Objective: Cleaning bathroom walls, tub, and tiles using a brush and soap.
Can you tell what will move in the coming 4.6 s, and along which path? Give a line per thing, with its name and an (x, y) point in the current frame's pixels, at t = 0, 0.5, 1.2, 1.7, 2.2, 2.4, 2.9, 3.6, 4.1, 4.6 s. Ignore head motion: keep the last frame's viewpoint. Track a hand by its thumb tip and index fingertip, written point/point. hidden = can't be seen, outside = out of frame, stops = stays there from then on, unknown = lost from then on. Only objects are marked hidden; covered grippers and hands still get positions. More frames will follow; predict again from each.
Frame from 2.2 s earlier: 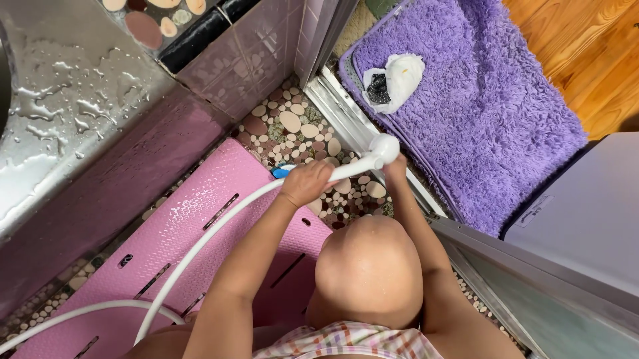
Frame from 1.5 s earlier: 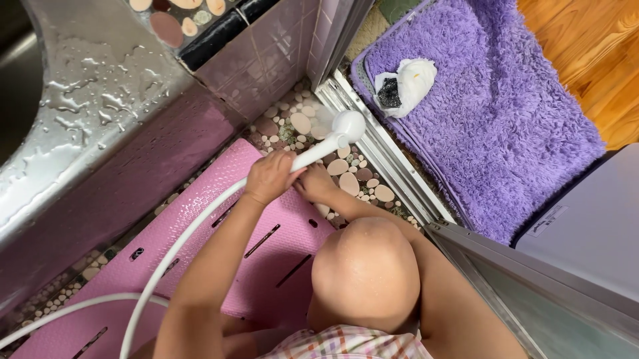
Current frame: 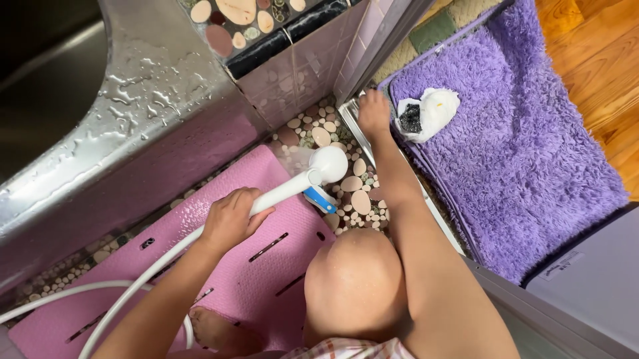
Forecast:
white handheld shower head with hose: (302, 182) (287, 173) (288, 188) (292, 161) (352, 207) (328, 184) (243, 137) (228, 133) (288, 51) (294, 76)
blue and white scrub brush: (319, 198) (319, 198) (319, 198) (319, 198) (399, 224) (346, 189) (298, 166) (282, 141) (330, 91) (339, 101)
left hand: (271, 210)/(255, 193) (257, 207)/(240, 189) (259, 219)/(243, 201) (265, 200)/(248, 183) (321, 225)/(313, 210) (305, 207)/(295, 200) (211, 193)/(177, 178) (197, 197)/(153, 181) (255, 118)/(220, 97) (258, 129)/(223, 109)
right hand: (364, 105)/(365, 99) (377, 110)/(372, 104) (367, 107)/(364, 101) (326, 195)/(337, 163) (387, 227)/(400, 212) (350, 184)/(351, 170) (318, 147)/(323, 124) (305, 125)/(315, 119) (335, 92)/(350, 91) (331, 106)/(350, 104)

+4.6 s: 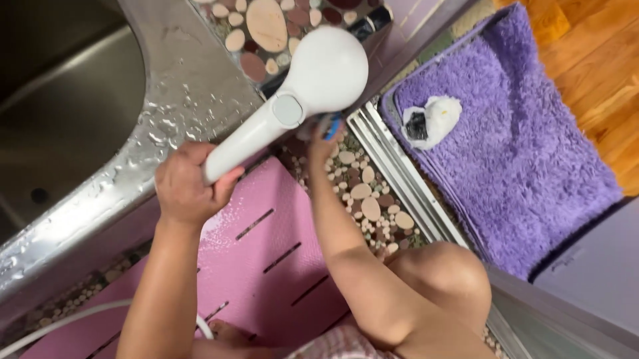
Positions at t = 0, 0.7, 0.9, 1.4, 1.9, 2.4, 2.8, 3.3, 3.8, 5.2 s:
white handheld shower head with hose: (280, 113) (296, 105) (297, 117) (296, 110) (291, 105) (285, 100) (279, 90) (249, 78) (265, 82) (262, 65)
blue and white scrub brush: (326, 127) (317, 125) (339, 121) (331, 122) (280, 154) (298, 148) (259, 161) (293, 142) (331, 117) (345, 86)
left hand: (247, 164)/(212, 149) (252, 159)/(220, 146) (252, 158)/(224, 146) (254, 154)/(226, 142) (251, 154)/(223, 140) (248, 149)/(222, 137) (244, 143)/(217, 132) (225, 140)/(198, 129) (237, 141)/(209, 129) (236, 131)/(207, 118)
right hand: (319, 124)/(338, 121) (313, 123)/(338, 115) (320, 118)/(342, 110) (324, 117)/(334, 116) (277, 153)/(293, 145) (285, 147)/(298, 137) (257, 157)/(278, 145) (287, 138)/(303, 133) (320, 113)/(334, 108) (339, 76)/(352, 76)

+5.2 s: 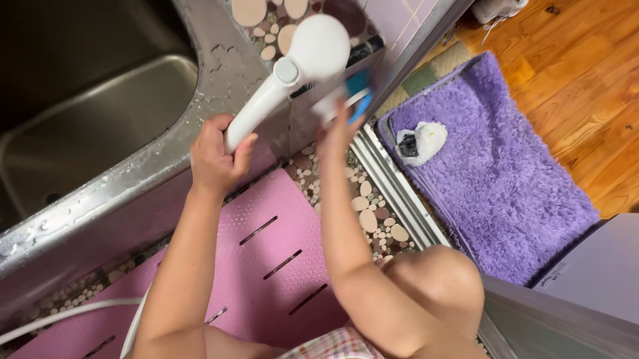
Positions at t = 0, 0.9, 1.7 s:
white handheld shower head with hose: (281, 80) (286, 90) (310, 88)
blue and white scrub brush: (346, 101) (317, 110) (349, 106)
left hand: (254, 132)/(232, 119) (247, 145)/(222, 130) (274, 136)/(254, 121)
right hand: (340, 99)/(351, 102) (300, 120)/(330, 108) (333, 104)/(361, 98)

